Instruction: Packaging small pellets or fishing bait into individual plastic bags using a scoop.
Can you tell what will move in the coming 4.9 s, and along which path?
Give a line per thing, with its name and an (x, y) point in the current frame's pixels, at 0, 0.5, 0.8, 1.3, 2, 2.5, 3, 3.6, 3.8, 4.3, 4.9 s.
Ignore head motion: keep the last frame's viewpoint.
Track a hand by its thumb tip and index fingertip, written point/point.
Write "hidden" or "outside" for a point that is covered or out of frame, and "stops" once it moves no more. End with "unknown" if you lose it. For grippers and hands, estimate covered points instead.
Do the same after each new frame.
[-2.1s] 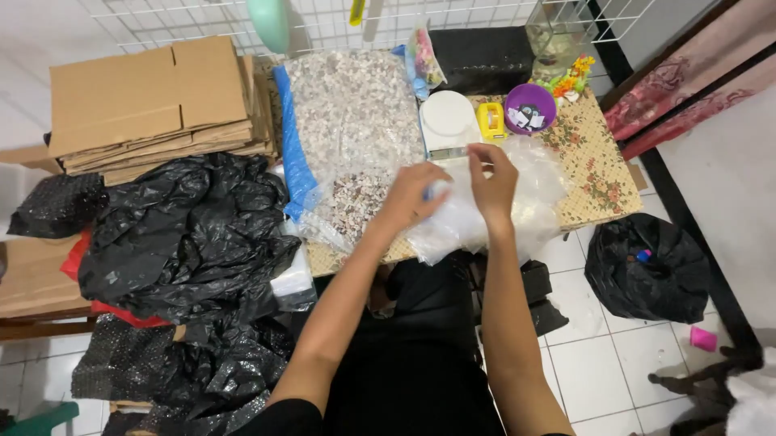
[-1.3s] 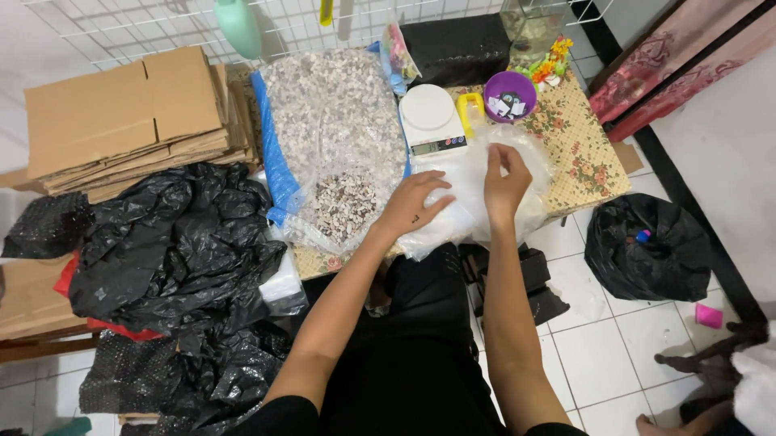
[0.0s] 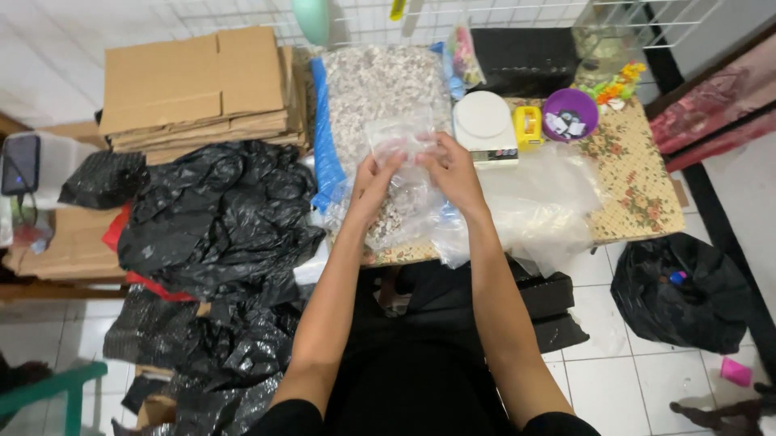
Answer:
small clear plastic bag: (404, 163) (367, 144) (378, 176) (395, 155) (374, 151) (378, 144) (377, 141) (373, 147) (380, 143) (368, 159) (357, 156)
left hand: (408, 150)/(401, 140) (318, 153)/(312, 149) (345, 158)/(336, 131) (365, 149)/(361, 142) (355, 148)/(349, 138) (373, 145)/(375, 137) (372, 145)/(373, 142) (354, 147)/(349, 137) (362, 148)/(361, 139) (349, 159)/(347, 146) (345, 146)/(340, 142)
right hand: (416, 155)/(418, 137) (414, 137)/(424, 116) (409, 143)/(417, 112) (433, 125)/(426, 122) (394, 139)/(395, 132) (377, 145)/(371, 133) (377, 150)/(379, 139) (375, 155)/(377, 147) (378, 154)/(378, 149) (385, 148)/(382, 148) (362, 161)/(371, 154)

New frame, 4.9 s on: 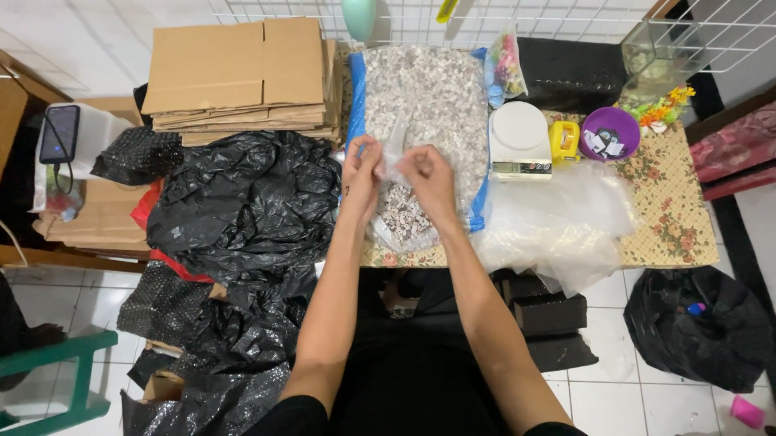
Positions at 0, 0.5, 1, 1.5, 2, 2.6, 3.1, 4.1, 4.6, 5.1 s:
small clear plastic bag: (392, 157) (396, 159) (412, 163) (411, 162) (406, 162) (372, 131) (368, 97) (362, 95) (377, 96) (387, 146)
mint green plastic scoop: (359, 17) (359, 17) (359, 17) (359, 17) (359, 17) (359, 17) (359, 17) outside (435, 60) (434, 134)
left hand: (380, 147)/(375, 141) (387, 160)/(385, 140) (409, 171)/(408, 152) (394, 167)/(408, 167) (390, 170)/(400, 160) (356, 136)/(354, 121) (369, 96)/(367, 86) (363, 90)/(370, 84) (367, 97)/(376, 93) (395, 173)/(387, 138)
right hand: (396, 162)/(405, 156) (391, 167)/(404, 153) (422, 153)/(418, 147) (422, 160)/(421, 152) (419, 164)/(417, 149) (403, 125)/(402, 113) (366, 24)/(372, 17) outside (453, 60)/(471, 51) (437, 162)/(454, 137)

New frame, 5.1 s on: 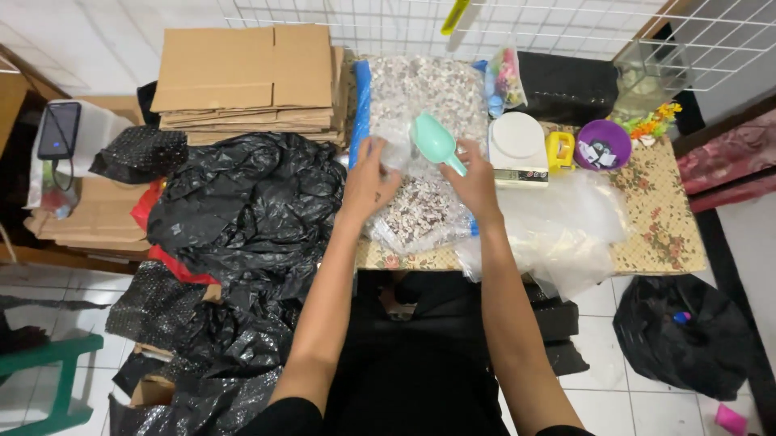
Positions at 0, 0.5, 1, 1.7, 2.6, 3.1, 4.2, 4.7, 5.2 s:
small clear plastic bag: (393, 151) (394, 153) (390, 137) (378, 142) (410, 150) (377, 148) (410, 158) (406, 162) (401, 161)
mint green plastic scoop: (438, 142) (453, 130) (446, 189) (439, 202) (432, 190) (432, 190) (470, 170) (439, 152) (422, 147)
left hand: (401, 178)/(393, 144) (389, 177)/(391, 152) (376, 156)/(387, 144) (361, 159)/(375, 144) (396, 163)/(409, 153) (366, 149)/(367, 143) (404, 164)/(409, 141) (405, 173)/(408, 144) (401, 171)/(401, 140)
right hand: (441, 168)/(458, 144) (463, 156)/(472, 153) (467, 195)/(465, 185) (454, 200)/(450, 191) (426, 163)/(431, 140) (424, 152)/(441, 146) (482, 175)/(491, 167) (441, 152)/(459, 136) (432, 135)/(427, 134)

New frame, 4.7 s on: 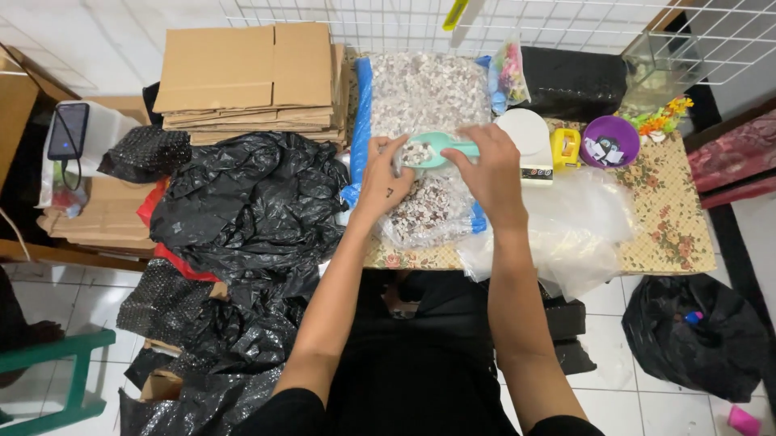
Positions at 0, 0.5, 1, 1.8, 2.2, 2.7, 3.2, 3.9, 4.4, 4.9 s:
small clear plastic bag: (405, 160) (399, 159) (393, 151) (395, 152) (394, 156) (411, 155) (405, 160) (405, 154) (413, 148) (401, 142)
mint green plastic scoop: (435, 150) (418, 146) (445, 139) (451, 162) (440, 173) (475, 152) (438, 143) (454, 143) (438, 175) (436, 160)
left hand: (404, 171)/(406, 142) (399, 169)/(400, 138) (391, 164)/(381, 133) (389, 160)/(378, 133) (391, 158)/(387, 147) (410, 159)/(408, 137) (404, 166)/(402, 135) (402, 166)/(394, 135) (403, 167)/(409, 133) (406, 161)/(398, 121)
right hand: (439, 150)/(457, 133) (429, 133)/(424, 131) (470, 136)/(462, 132) (464, 140)/(467, 141) (459, 147)/(464, 140) (513, 138)/(521, 132) (472, 133)/(488, 123) (486, 135)/(496, 131) (445, 169)/(458, 163) (438, 177)/(446, 176)

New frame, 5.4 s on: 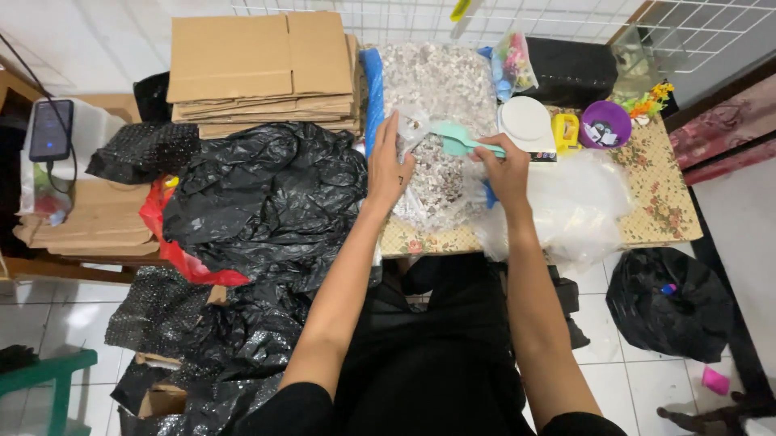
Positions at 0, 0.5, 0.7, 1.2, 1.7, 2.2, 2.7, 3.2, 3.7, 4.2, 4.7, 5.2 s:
small clear plastic bag: (412, 125) (407, 127) (410, 129) (422, 138) (428, 138) (425, 146) (424, 153) (420, 151) (420, 146) stops
mint green plastic scoop: (461, 139) (463, 169) (459, 159) (456, 159) (460, 159) (481, 150) (454, 135) (446, 136) (449, 132) (487, 155) (468, 175) (460, 168)
left hand: (407, 153)/(397, 111) (398, 155)/(389, 113) (409, 160)/(394, 115) (419, 143)/(415, 134) (418, 151)/(425, 122) (420, 150)/(423, 132) (418, 161)/(422, 129) stops
right hand: (472, 146)/(476, 143) (482, 163)/(478, 158) (467, 143)/(476, 133) (463, 139)/(477, 150) (467, 149)/(480, 152) (494, 140)/(508, 149) (465, 120)/(479, 115) (454, 131)/(450, 126) (455, 142)/(451, 136) (514, 131)/(510, 136) (485, 139)/(487, 149) (487, 145)/(483, 152)

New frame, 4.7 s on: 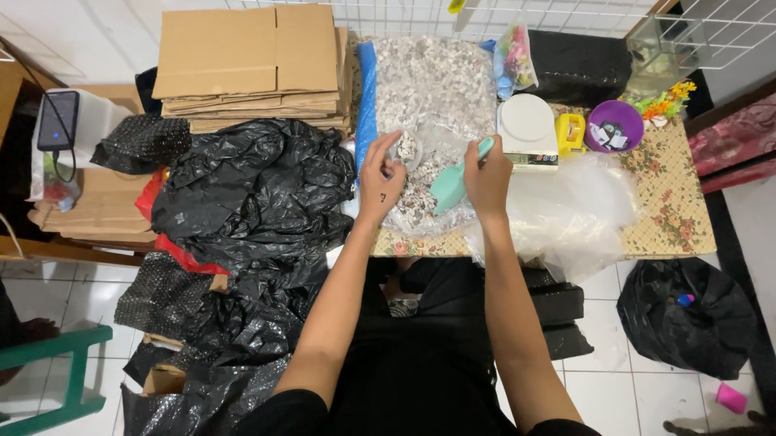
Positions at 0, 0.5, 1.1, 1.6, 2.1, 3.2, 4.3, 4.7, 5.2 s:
small clear plastic bag: (407, 148) (406, 149) (407, 148) (405, 148) (404, 147) (411, 142) (416, 141) (409, 128) (401, 128)
mint green plastic scoop: (456, 180) (449, 173) (465, 149) (433, 137) (469, 132) (463, 136) (469, 140) (445, 201) (436, 179)
left hand: (398, 165)/(401, 133) (397, 165)/(400, 134) (398, 165)/(402, 135) (396, 163)/(397, 134) (395, 163)/(397, 134) (401, 155)/(409, 126) (423, 167)/(400, 122) (407, 150)/(392, 112) (400, 148)/(383, 115)
right hand: (475, 144)/(477, 154) (478, 149)/(474, 156) (512, 135)/(505, 141) (450, 127)/(453, 128) (489, 145)/(494, 147) (432, 131)/(434, 128) (487, 168)/(496, 158) (479, 194)/(473, 199) (464, 174)/(460, 177)

